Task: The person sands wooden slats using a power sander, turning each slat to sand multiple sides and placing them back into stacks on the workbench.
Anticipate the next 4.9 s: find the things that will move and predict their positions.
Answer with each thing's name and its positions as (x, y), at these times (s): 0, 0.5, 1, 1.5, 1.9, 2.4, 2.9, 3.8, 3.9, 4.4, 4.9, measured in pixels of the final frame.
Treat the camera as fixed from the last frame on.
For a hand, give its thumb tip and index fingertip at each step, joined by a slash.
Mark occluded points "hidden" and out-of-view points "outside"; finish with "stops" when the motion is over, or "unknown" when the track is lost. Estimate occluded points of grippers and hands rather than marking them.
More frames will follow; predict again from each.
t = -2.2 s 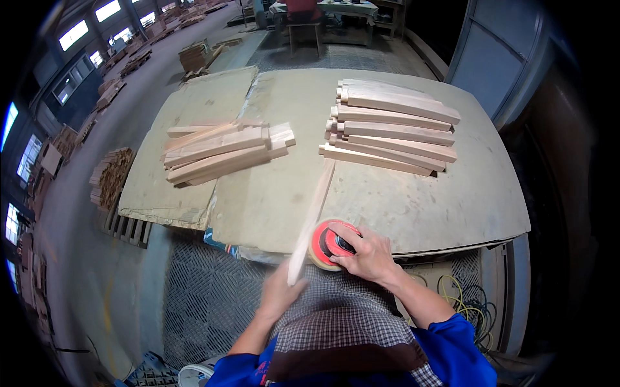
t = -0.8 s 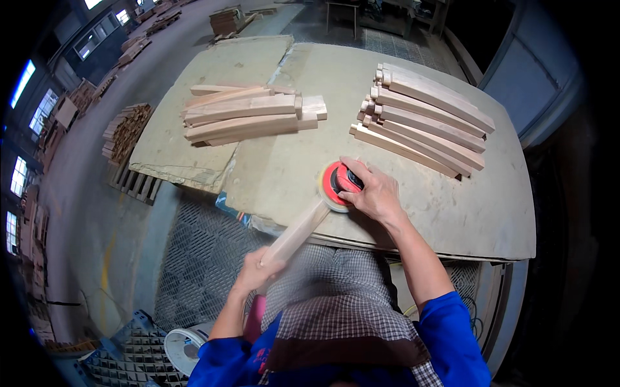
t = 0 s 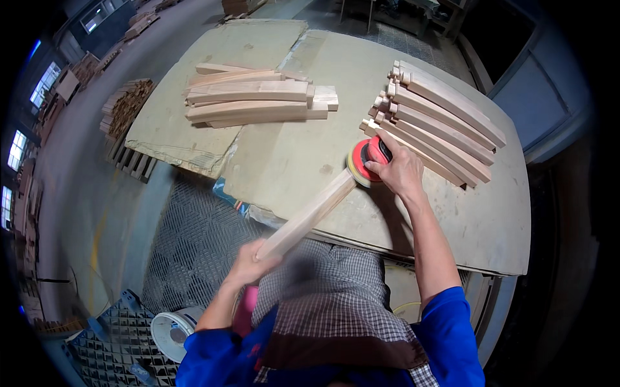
red pneumatic orbital sander: (371, 160) (315, 214) (315, 220) (337, 235) (354, 220) (303, 239) (328, 247) (419, 211) stops
wooden slat with dark grain: (313, 211) (316, 210) (330, 204) (329, 199) (336, 202) (338, 196) (331, 195) (355, 173) (359, 173) (341, 198) (345, 206)
left hand: (281, 258)/(277, 250) (282, 257)/(278, 248) (296, 251)/(290, 238) (301, 250)/(298, 239) (296, 260)/(292, 244) (297, 259)/(294, 255) (292, 251)/(296, 255) (323, 249)/(318, 242) (327, 261)/(323, 245) (343, 220)/(336, 189) (353, 209)/(343, 170)
right hand: (369, 168)/(378, 133) (318, 230)/(315, 190) (323, 229)/(319, 191) (343, 247)/(347, 217) (356, 227)/(364, 191) (310, 250)/(304, 211) (329, 262)/(328, 231) (362, 215)/(386, 177) (351, 216)/(369, 175) (350, 255)/(357, 201) (355, 252)/(352, 206)

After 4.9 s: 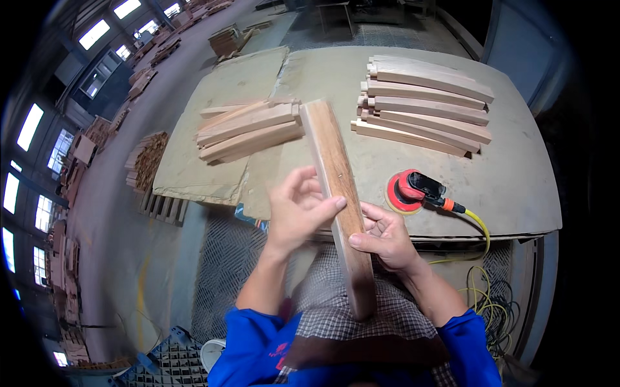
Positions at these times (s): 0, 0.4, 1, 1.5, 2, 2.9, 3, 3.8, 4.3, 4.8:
red pneumatic orbital sander: (415, 191) (415, 191) (415, 191) (411, 190) (414, 181) (414, 93) (413, 93) (457, 130) (419, 211) (424, 211)
wooden slat with dark grain: (341, 201) (362, 196) (423, 163) (416, 176) (416, 176) (416, 176) (416, 176) (416, 176) (418, 168) (415, 152)
left hand: (339, 199)/(325, 169) (363, 259)/(357, 215) (367, 172)/(362, 163) (362, 110)/(350, 98) (366, 93)/(369, 92) (367, 94)/(371, 96) (367, 94)/(371, 97) (369, 96)/(371, 98) (377, 173)/(361, 142) (374, 154)/(354, 129)
right hand: (351, 238)/(343, 199) (369, 209)/(362, 188) (436, 169)/(438, 169) (408, 213)/(417, 173) (413, 207)/(425, 167) (416, 113)/(423, 84) (413, 113)/(419, 85) (449, 142)/(469, 115) (421, 220)/(423, 187) (436, 168)/(448, 167)

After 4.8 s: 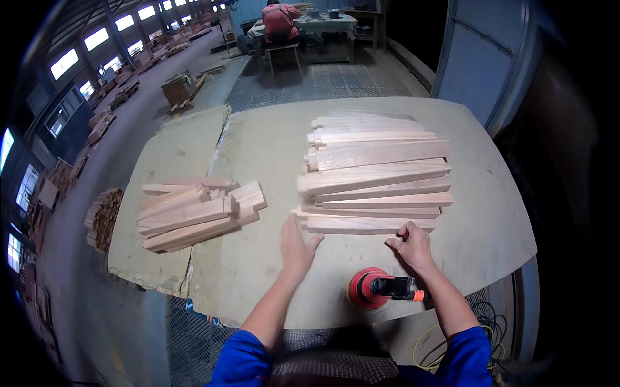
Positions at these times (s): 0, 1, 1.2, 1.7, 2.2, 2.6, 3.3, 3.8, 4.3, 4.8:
red pneumatic orbital sander: (380, 288) (372, 282) (372, 280) (402, 299) (405, 291) (368, 298) (340, 265) (313, 291) (321, 294) (314, 313)
pale wooden slat: (185, 216) (183, 221) (211, 249) (294, 290) (290, 296) (294, 311) (289, 319) (290, 325) (291, 324) (293, 314)
left hand: (320, 237)/(295, 214) (220, 223)/(215, 213) (259, 246)/(254, 237) (316, 300)/(306, 274) (255, 331)/(240, 320) (272, 351)/(256, 335) (274, 355)/(270, 342) (281, 358)/(269, 346) (286, 353)/(275, 340) (287, 349)/(281, 335)
right hand: (390, 242)/(404, 238) (368, 298)/(375, 266) (371, 291)/(384, 263) (422, 294)/(401, 290) (419, 294)/(395, 292) (365, 315)/(387, 283) (339, 284)/(339, 252) (309, 306)/(299, 276) (316, 314)/(307, 283) (311, 337)/(297, 318)

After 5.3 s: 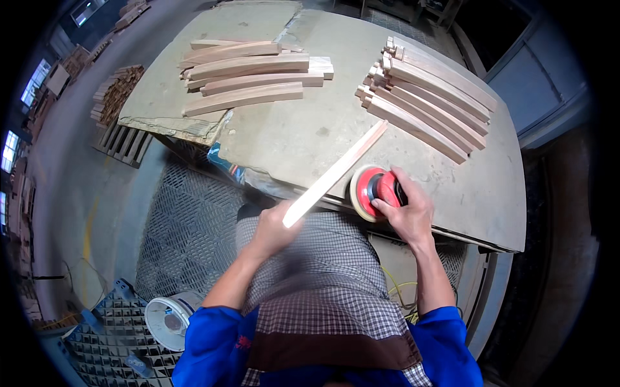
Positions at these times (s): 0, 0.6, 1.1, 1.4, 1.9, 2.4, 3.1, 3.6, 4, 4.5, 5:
red pneumatic orbital sander: (377, 192) (336, 184) (351, 151) (366, 152) (373, 132) (390, 167) (360, 147) (334, 166) (334, 186) (303, 204) (349, 179)
pale wooden slat: (335, 173) (327, 175) (323, 179) (322, 179) (323, 179) (323, 180) (309, 191) (310, 197) (309, 195) (315, 184) (315, 192)
left hand: (303, 219)/(298, 203) (294, 223)/(293, 223) (291, 228)/(288, 226) (287, 228)/(286, 224) (287, 230)/(283, 222) (287, 231)/(286, 228) (263, 220)/(280, 228) (274, 225)/(285, 232) (267, 220)/(285, 227) (260, 217)/(278, 232) (291, 244)/(279, 220)
right hand: (377, 201)/(393, 167) (339, 204)/(339, 169) (352, 165)/(354, 128) (366, 168)/(373, 134) (376, 141)/(380, 106) (391, 177)/(403, 145) (363, 161)/(369, 125) (338, 175)/(336, 138) (341, 201)/(339, 169) (311, 222)/(296, 197) (346, 189)/(350, 157)

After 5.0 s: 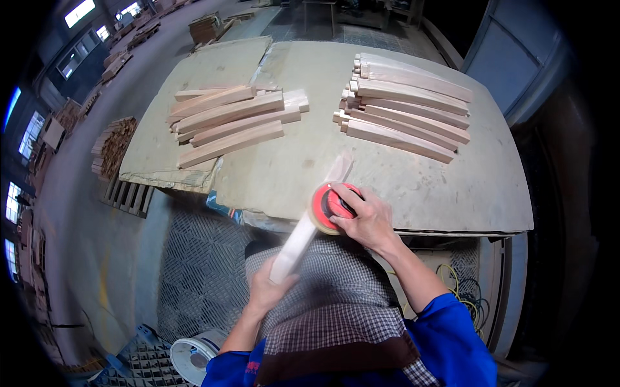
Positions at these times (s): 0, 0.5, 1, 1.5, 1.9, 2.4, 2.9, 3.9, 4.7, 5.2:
red pneumatic orbital sander: (336, 206) (311, 183) (328, 165) (308, 185) (312, 211) (281, 236) (327, 208) (313, 168) (284, 227) (335, 215)
pale wooden slat: (310, 223) (299, 217) (296, 214) (296, 224) (296, 222) (298, 210) (294, 209) (282, 217) (287, 215) (293, 213)
left hand: (295, 274)/(281, 254) (274, 265)/(281, 267) (281, 269)/(276, 258) (286, 267)/(277, 259) (287, 265)/(278, 259) (284, 266)/(280, 259) (288, 272)/(267, 242) (270, 272)/(267, 249) (278, 270)/(273, 248) (283, 273)/(272, 249)
right hand: (336, 216)/(333, 186) (310, 193)/(301, 163) (334, 176)/(331, 141) (311, 189)/(299, 161) (319, 222)/(304, 192) (291, 250)/(269, 224) (329, 218)/(326, 188) (316, 175)/(312, 142) (294, 241)/(276, 217) (337, 224)/(332, 195)

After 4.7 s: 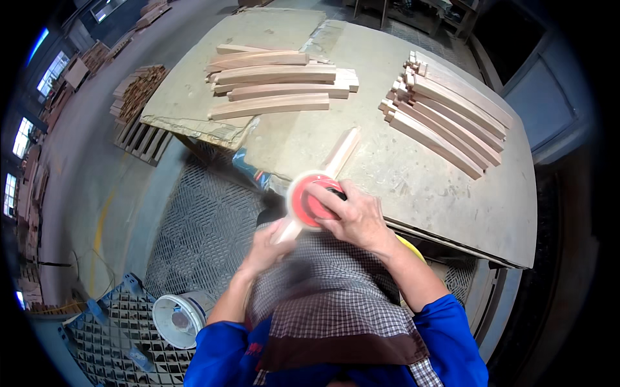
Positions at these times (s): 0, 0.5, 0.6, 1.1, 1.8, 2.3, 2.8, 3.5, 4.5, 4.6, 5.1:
red pneumatic orbital sander: (317, 199) (370, 199) (354, 200) (361, 158) (448, 214) (445, 209) (387, 197) (379, 182) (386, 180) (385, 179) (397, 191)
pale wooden slat: (316, 189) (323, 188) (322, 192) (316, 194) (373, 181) (359, 180) (332, 231) (335, 230) (334, 226) (334, 227) (326, 225)
left hand: (295, 243)/(294, 220) (299, 247)/(292, 220) (303, 248)/(296, 224) (297, 249)/(294, 229) (389, 215)/(389, 198) (329, 199)/(317, 182) (331, 257)/(311, 239) (332, 264)/(319, 241) (324, 262)/(316, 241) (325, 263)/(317, 241) (314, 247)/(315, 243)
right hand: (323, 217)/(312, 188) (369, 209)/(373, 178) (353, 212)/(350, 181) (355, 169)/(359, 137) (445, 220)/(462, 199) (441, 214)/(461, 193) (385, 209)/(402, 172) (378, 192)/(385, 155) (391, 188)/(392, 153) (390, 188)/(390, 152) (397, 203)/(410, 169)

